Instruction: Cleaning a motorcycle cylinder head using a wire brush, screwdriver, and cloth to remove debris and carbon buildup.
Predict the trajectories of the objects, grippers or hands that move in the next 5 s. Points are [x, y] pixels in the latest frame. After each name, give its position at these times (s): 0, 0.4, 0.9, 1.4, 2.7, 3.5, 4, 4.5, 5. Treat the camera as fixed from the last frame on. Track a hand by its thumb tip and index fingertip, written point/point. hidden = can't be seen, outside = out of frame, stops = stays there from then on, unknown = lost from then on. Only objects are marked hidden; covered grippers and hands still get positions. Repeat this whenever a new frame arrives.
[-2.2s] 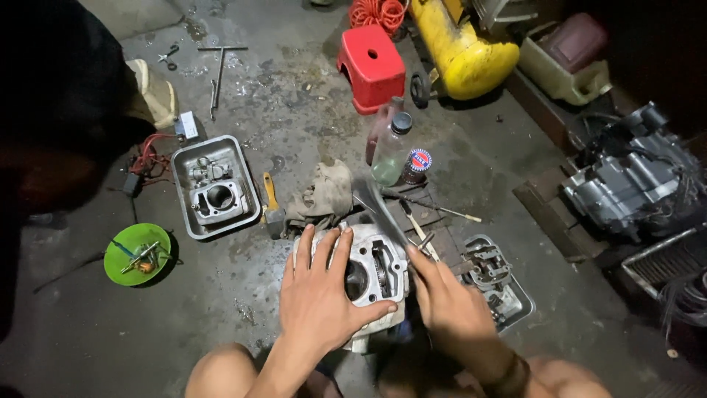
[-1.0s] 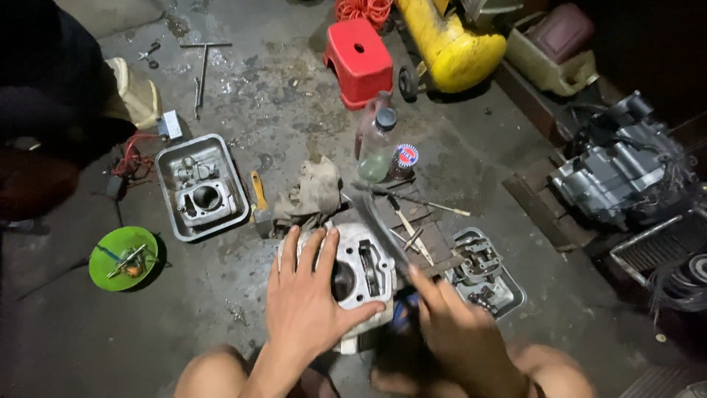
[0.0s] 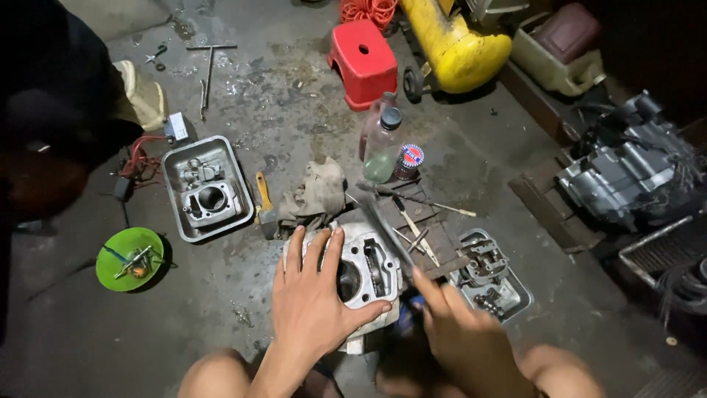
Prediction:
silver motorcycle cylinder head: [344, 282] [343, 285] [343, 283] [345, 288] [344, 297] [345, 284] [341, 280] [344, 273] [354, 274]
red-handled wire brush: [401, 254] [393, 244] [390, 239] [414, 267] [429, 227] [490, 227] [443, 247] [421, 224] [432, 216]
left hand: [388, 309]/[336, 233] [385, 309]/[334, 232] [387, 310]/[334, 233] [388, 312]/[329, 236] [323, 279]/[294, 244] [326, 297]/[299, 259] [297, 251]/[279, 227] [326, 276]/[288, 246] [342, 257]/[319, 213]
right hand: [426, 302]/[419, 267] [422, 291]/[415, 256] [425, 294]/[414, 255] [433, 316]/[429, 272] [464, 272]/[464, 248] [514, 278]/[507, 256] [469, 278]/[473, 270] [447, 245]/[454, 237] [467, 241]/[454, 233]

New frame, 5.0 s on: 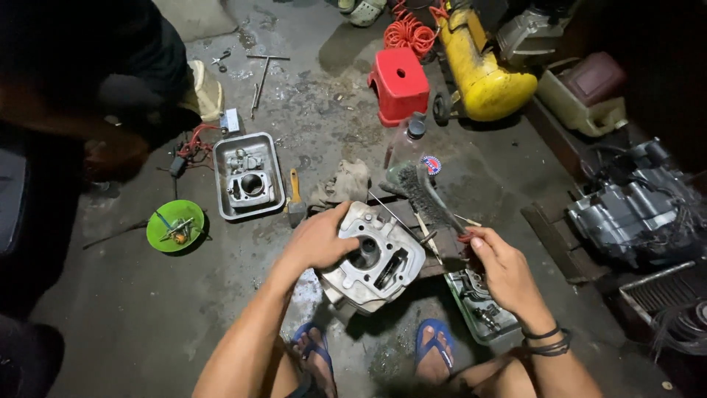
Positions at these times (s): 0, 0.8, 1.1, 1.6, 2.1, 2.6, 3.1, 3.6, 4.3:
red-handled wire brush: [445, 216] [413, 241] [397, 225] [390, 221] [398, 223] [406, 234] [411, 235] [412, 235] [392, 213]
left hand: [361, 242]/[345, 202] [355, 247]/[334, 220] [355, 245]/[336, 222] [358, 244]/[337, 224] [357, 246]/[337, 218] stops
right hand: [474, 240]/[463, 234] [436, 280]/[431, 249] [419, 265]/[415, 233] [417, 255]/[407, 226] [417, 261]/[414, 228] [426, 275]/[421, 239] [430, 275]/[427, 241] [431, 275]/[429, 241] [419, 251]/[413, 224]

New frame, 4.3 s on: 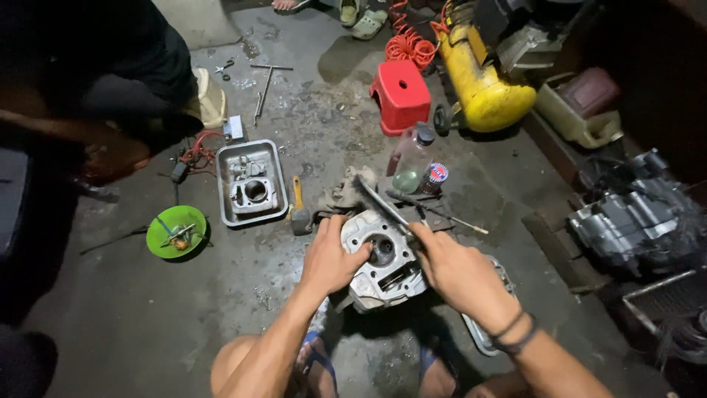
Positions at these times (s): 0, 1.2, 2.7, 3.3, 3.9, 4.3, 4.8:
red-handled wire brush: [399, 219] [439, 243] [408, 223] [440, 231] [424, 227] [404, 208] [408, 215]
right hand: [426, 257]/[419, 230] [471, 283]/[460, 249] [433, 262]/[428, 231] [474, 273]/[463, 237] [451, 261]/[438, 235] [432, 243]/[419, 215] [440, 254]/[421, 219]

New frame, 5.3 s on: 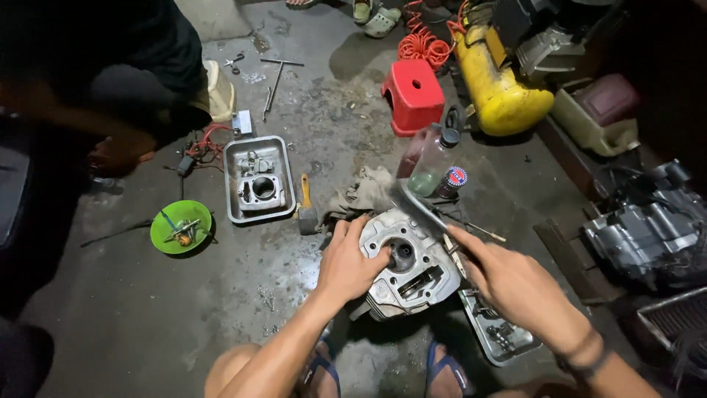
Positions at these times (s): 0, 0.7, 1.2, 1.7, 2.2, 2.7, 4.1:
red-handled wire brush: [436, 222] [435, 222] [432, 220] [421, 209] [418, 204] stops
right hand: [470, 269]/[454, 228] [463, 269]/[452, 232] [464, 260]/[444, 229] [452, 251]/[434, 220] [447, 248]/[436, 211] [446, 243]/[434, 207] [450, 249]/[437, 211]

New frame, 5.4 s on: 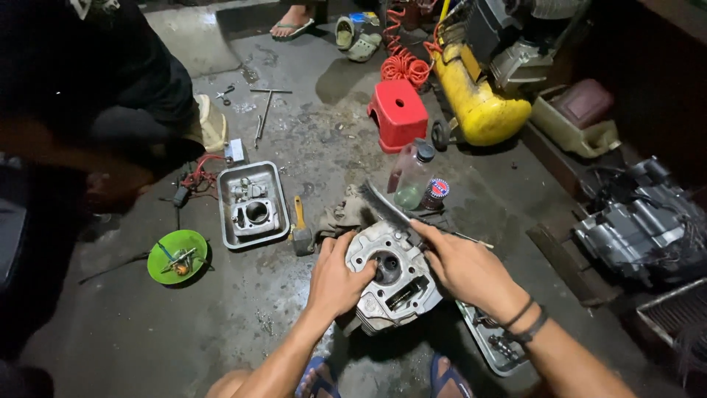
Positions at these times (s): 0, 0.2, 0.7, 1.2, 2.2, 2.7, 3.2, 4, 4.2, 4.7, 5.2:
red-handled wire brush: [403, 217] [428, 240] [430, 241] [420, 236] [417, 234] [413, 231] [408, 236] [415, 242] [399, 231] [407, 235] [413, 238]
right hand: [434, 260]/[421, 224] [455, 281]/[438, 240] [457, 283]/[441, 243] [454, 276]/[432, 244] [447, 278]/[431, 238] [444, 276]/[429, 237] [439, 273]/[422, 243] [447, 287]/[430, 246] [432, 275]/[417, 237] [444, 281]/[425, 240] [445, 285]/[429, 243]

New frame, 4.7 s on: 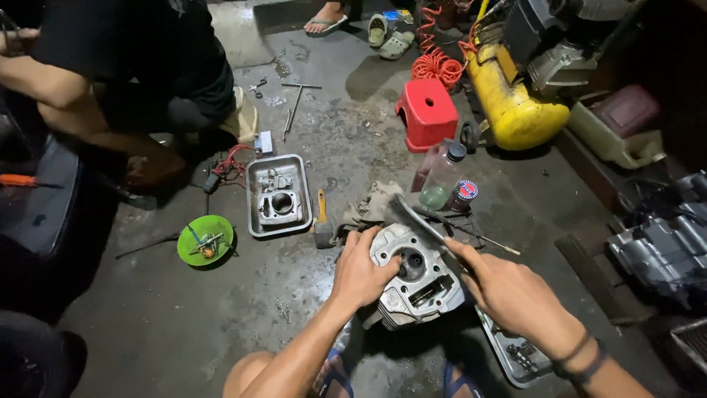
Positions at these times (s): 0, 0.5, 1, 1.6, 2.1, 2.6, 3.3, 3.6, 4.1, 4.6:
right hand: [470, 283]/[453, 241] [471, 287]/[457, 245] [468, 283]/[454, 242] [471, 283]/[456, 241] [472, 283]/[461, 244] [473, 286]/[462, 247] stops

